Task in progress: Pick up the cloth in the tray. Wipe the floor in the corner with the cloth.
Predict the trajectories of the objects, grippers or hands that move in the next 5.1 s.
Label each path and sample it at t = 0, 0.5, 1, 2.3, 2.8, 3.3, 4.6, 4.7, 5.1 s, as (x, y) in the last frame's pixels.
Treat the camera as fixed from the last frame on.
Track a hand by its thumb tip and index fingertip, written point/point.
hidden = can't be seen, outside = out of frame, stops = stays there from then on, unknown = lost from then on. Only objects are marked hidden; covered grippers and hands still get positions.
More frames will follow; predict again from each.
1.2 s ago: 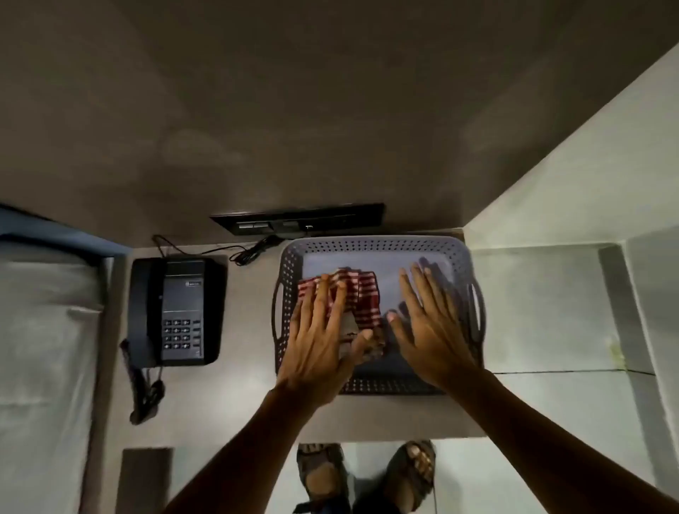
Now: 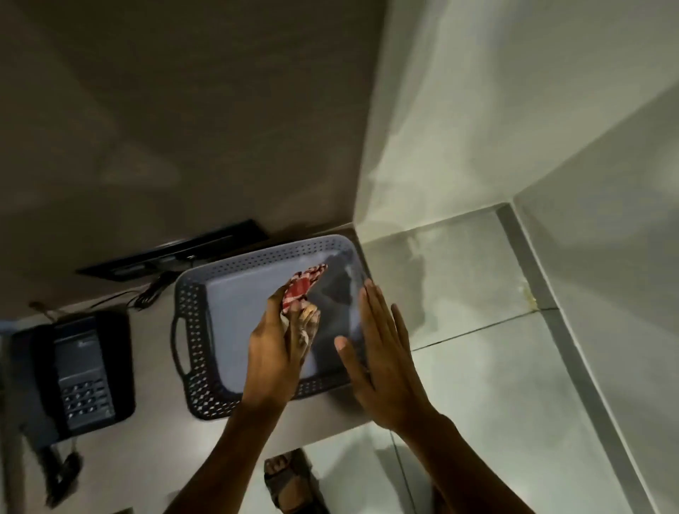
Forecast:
red and white checked cloth: (303, 301) (544, 333) (543, 311) (519, 299) (520, 290) (523, 294) (514, 288) (510, 276) (518, 297)
left hand: (308, 308)/(290, 293) (547, 316)/(536, 305) (548, 302)/(541, 300) (527, 312)/(519, 292) (533, 301)/(523, 278) (538, 307)/(525, 285) (531, 302)/(524, 278) (526, 289)/(519, 267) (526, 314)/(529, 299)
right hand: (342, 336)/(362, 290) (591, 378)/(599, 342) (553, 365)/(565, 339) (521, 354)/(544, 337) stops

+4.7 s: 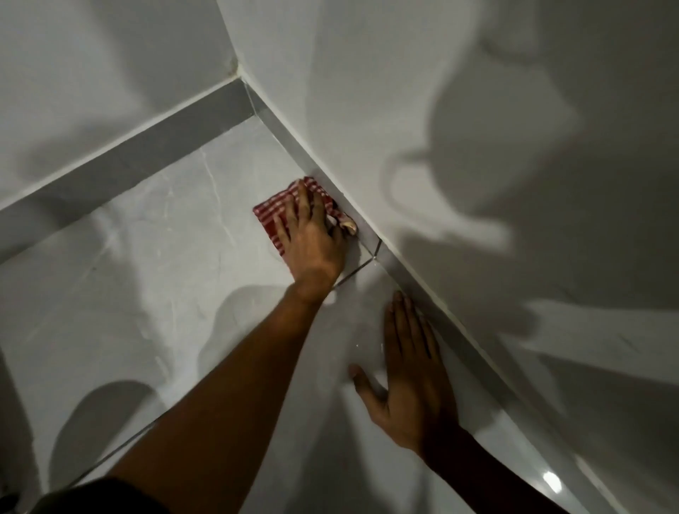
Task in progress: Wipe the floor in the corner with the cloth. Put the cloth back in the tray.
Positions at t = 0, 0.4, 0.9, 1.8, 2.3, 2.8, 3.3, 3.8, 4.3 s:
red and white checked cloth: (303, 213) (322, 246) (314, 231) (326, 250) (342, 306) hidden hidden hidden hidden
left hand: (339, 226)/(313, 191) (344, 274)/(348, 243) (350, 244)/(331, 212) (351, 270)/(347, 239) (316, 297)/(338, 278) unknown

